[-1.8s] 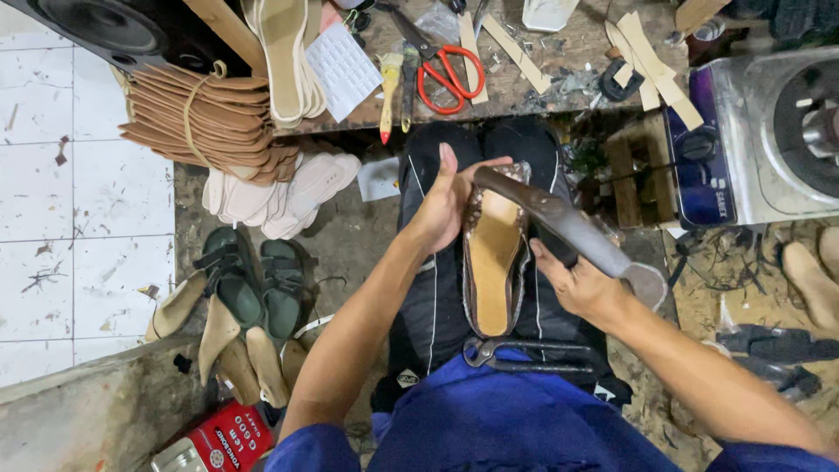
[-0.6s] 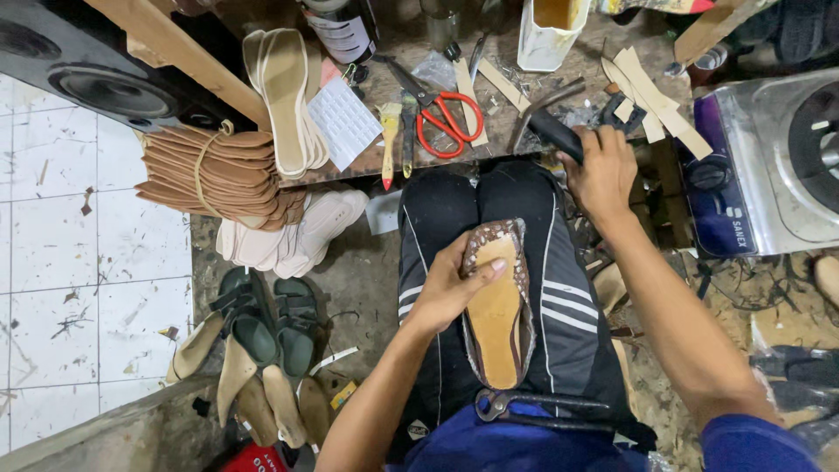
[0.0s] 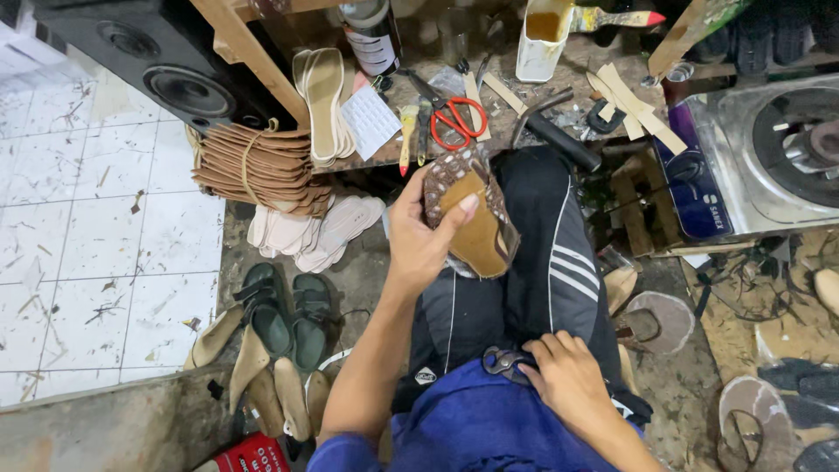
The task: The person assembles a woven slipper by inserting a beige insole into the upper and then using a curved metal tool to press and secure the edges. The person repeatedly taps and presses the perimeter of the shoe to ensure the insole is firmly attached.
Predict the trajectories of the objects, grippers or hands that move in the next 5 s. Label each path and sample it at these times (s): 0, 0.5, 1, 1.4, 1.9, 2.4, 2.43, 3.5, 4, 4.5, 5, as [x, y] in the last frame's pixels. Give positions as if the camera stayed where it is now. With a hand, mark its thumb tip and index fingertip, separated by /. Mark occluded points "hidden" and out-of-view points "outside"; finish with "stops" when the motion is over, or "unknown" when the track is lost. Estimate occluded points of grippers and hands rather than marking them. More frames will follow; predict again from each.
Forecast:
brown woven shoe on wooden last: [472, 216] [481, 167] [506, 180] [510, 181] [492, 169] [492, 176] [488, 177] [482, 182] [485, 190] [475, 194] [485, 195]
black metal pincers: [522, 367] [562, 300] [549, 186] [537, 179] [513, 180] [515, 187] [512, 188] [496, 203] [498, 206] [516, 192] [510, 246]
left hand: [470, 203]/[457, 171] [478, 165]/[450, 122] [484, 166]/[501, 133] [489, 172]/[505, 139] [478, 161]/[482, 109] [475, 171]/[461, 110] [472, 171]/[457, 114] [474, 170]/[464, 113] [465, 186]/[458, 123] [455, 199]/[457, 133] [458, 208]/[459, 148]
right hand: [522, 369]/[524, 347] [557, 297]/[547, 291] [537, 226]/[532, 208] [578, 226]/[566, 200] [538, 219]/[539, 203] [523, 226]/[535, 205] [516, 222]/[530, 201] [510, 224]/[511, 207] [492, 231]/[509, 212] [482, 214]/[501, 195] [491, 266]/[490, 262]

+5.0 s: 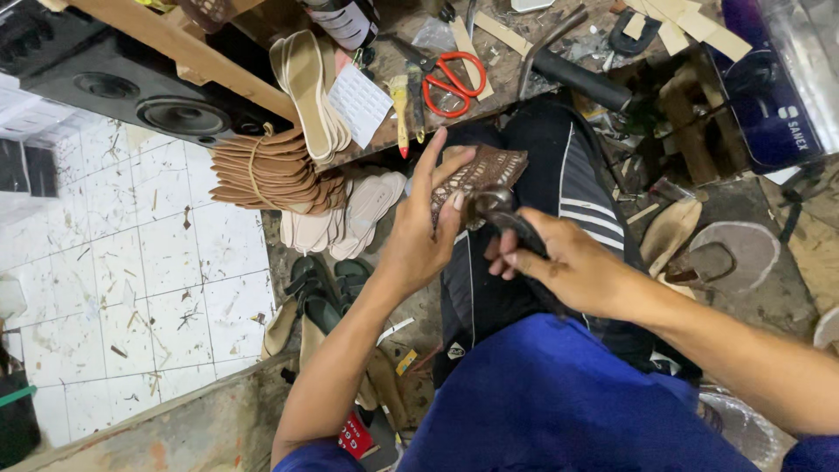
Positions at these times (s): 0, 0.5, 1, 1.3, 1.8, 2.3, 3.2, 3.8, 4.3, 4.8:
brown woven shoe on wooden last: [478, 180] [473, 184] [470, 185] [467, 186] [462, 190] [452, 182] [510, 210] [519, 216] stops
curved metal hammer with black handle: [569, 73] [569, 73] [569, 73] [569, 73] [569, 73] [569, 73] [703, 109] [597, 185] [608, 183] [584, 174]
black metal pincers: [518, 231] [485, 236] [474, 249] [481, 251] [458, 256] [493, 318] stops
left hand: [453, 198]/[437, 133] [454, 210]/[439, 154] [449, 222]/[437, 171] [439, 227]/[430, 177] [432, 232]/[436, 197] [413, 209]/[426, 167] [471, 116]/[526, 139] [476, 121]/[532, 139] stops
right hand: [502, 255]/[501, 249] [482, 249]/[502, 233] [467, 265]/[485, 247] [471, 269]/[482, 274] [452, 271]/[450, 252] [519, 268]/[507, 255] [641, 184]/[657, 163] [556, 206]/[569, 174] [575, 210]/[582, 206] [561, 212]/[573, 192]

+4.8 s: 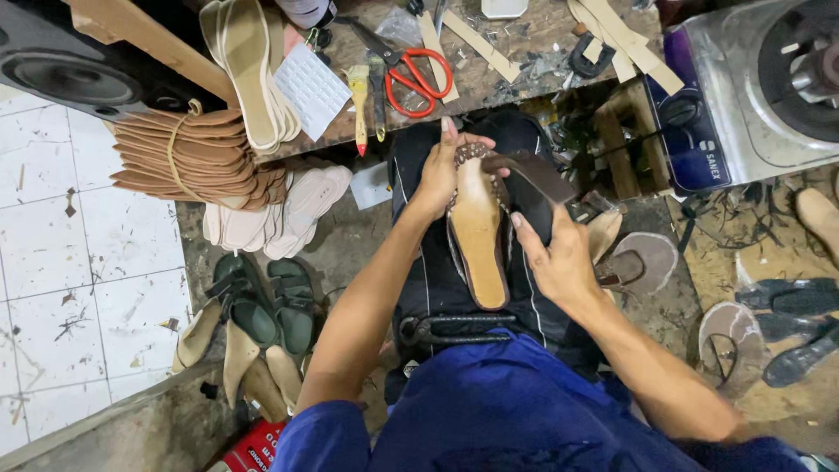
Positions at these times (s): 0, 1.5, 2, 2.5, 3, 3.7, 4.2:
brown woven shoe on wooden last: [478, 228] [456, 199] [441, 194] [542, 183] [499, 224] [491, 192] [477, 148]
curved metal hammer with black handle: [547, 190] [537, 78] stops
black metal pincers: [452, 329] [452, 329] [452, 329] [452, 329] [452, 329] [452, 329] [499, 277]
left hand: [445, 122]/[493, 147] [438, 176]/[427, 143] [375, 164]/[378, 138] [403, 216]/[336, 132] [521, 262]/[481, 173] [512, 231]/[446, 127] [493, 153]/[462, 61]
right hand: [523, 226]/[534, 206] [526, 127]/[524, 104] [518, 256]/[518, 183] [587, 239]/[660, 102] [510, 263]/[519, 183] [510, 276]/[536, 250] [481, 294]/[491, 285]

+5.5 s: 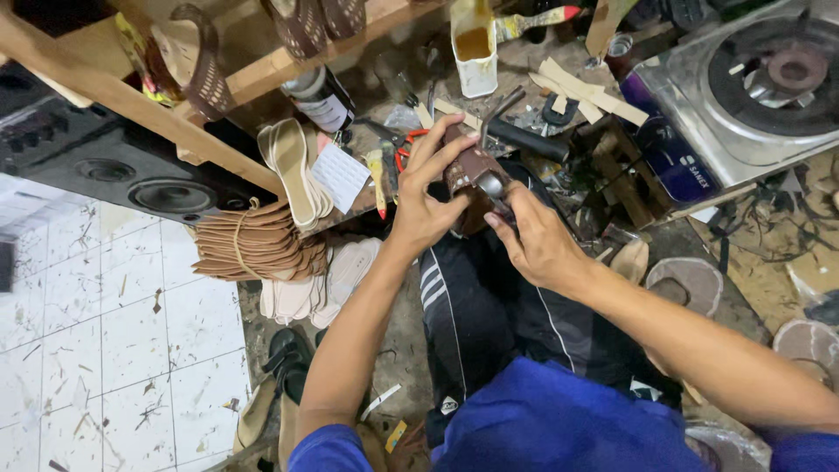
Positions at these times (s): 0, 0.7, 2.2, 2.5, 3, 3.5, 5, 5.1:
brown woven shoe on wooden last: [472, 177] [481, 188] [503, 295] [502, 286] [514, 288] [511, 294] [510, 275] [513, 275]
black metal pincers: [499, 201] [509, 223] hidden [550, 374] stops
left hand: [468, 194]/[474, 138] [473, 200]/[472, 142] [503, 289]/[463, 220] [501, 265]/[482, 221] [514, 269]/[495, 224] [509, 265]/[499, 219] [525, 268]/[506, 213] [518, 264]/[503, 215]
right hand: [487, 218]/[495, 188] [509, 255]/[517, 245] [477, 262]/[490, 250] [516, 221]/[509, 197] [504, 248]/[506, 221] [503, 252]/[491, 241] [506, 250]/[507, 214] [511, 248]/[506, 209]

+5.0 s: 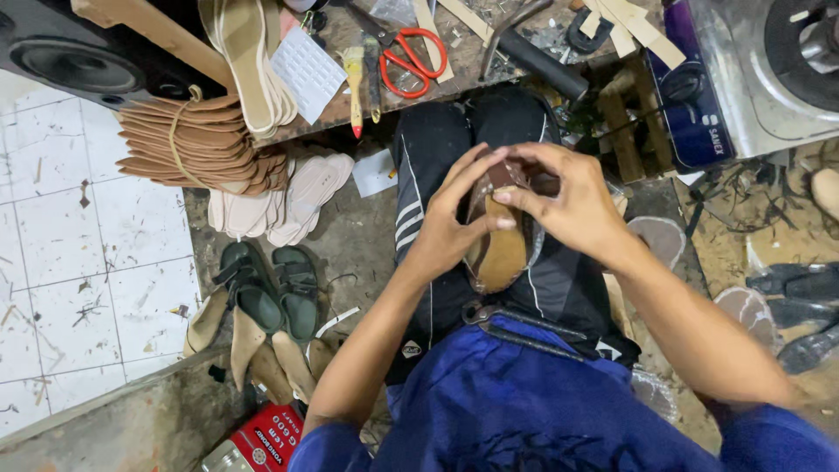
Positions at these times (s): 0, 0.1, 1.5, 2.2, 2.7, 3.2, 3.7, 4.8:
brown woven shoe on wooden last: [498, 226] [501, 225] [494, 227] [483, 174] [440, 196] [481, 208] [472, 221] [459, 196]
left hand: [516, 219]/[508, 152] [509, 213]/[502, 154] [493, 192]/[490, 157] [434, 206]/[441, 95] [379, 189]/[398, 159] [499, 238]/[440, 145] [496, 258]/[396, 178] [385, 183]/[416, 164]
right hand: [499, 196]/[507, 153] [504, 193]/[506, 146] [496, 188]/[485, 165] [508, 200]/[505, 128] [481, 212]/[454, 165] [486, 230]/[501, 152] [489, 241]/[503, 201] [507, 212]/[481, 168]

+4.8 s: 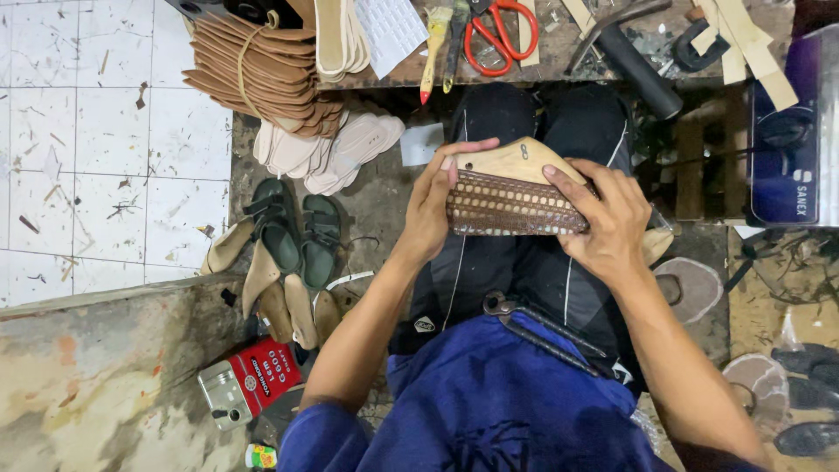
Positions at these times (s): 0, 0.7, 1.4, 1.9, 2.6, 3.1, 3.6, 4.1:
brown woven shoe on wooden last: [518, 191] [550, 148] [549, 155] [547, 151] [534, 156] [547, 152] [545, 142] [550, 140]
black metal pincers: [537, 329] [537, 329] [582, 230] [582, 192] [528, 219] [524, 214] [542, 195] [543, 193]
left hand: [448, 159]/[483, 147] [503, 194]/[500, 149] [532, 177]/[550, 141] [499, 185]/[512, 146] [497, 201]/[508, 172] [512, 184]/[512, 145] [512, 174]/[523, 127] [523, 167]/[539, 118]
right hand: [560, 219]/[549, 168] [525, 270]/[539, 251] [574, 235]/[566, 223] [563, 205]/[574, 212] [517, 243]/[540, 241] [513, 230]/[537, 224] [553, 215]/[561, 207] [559, 227]/[565, 207]

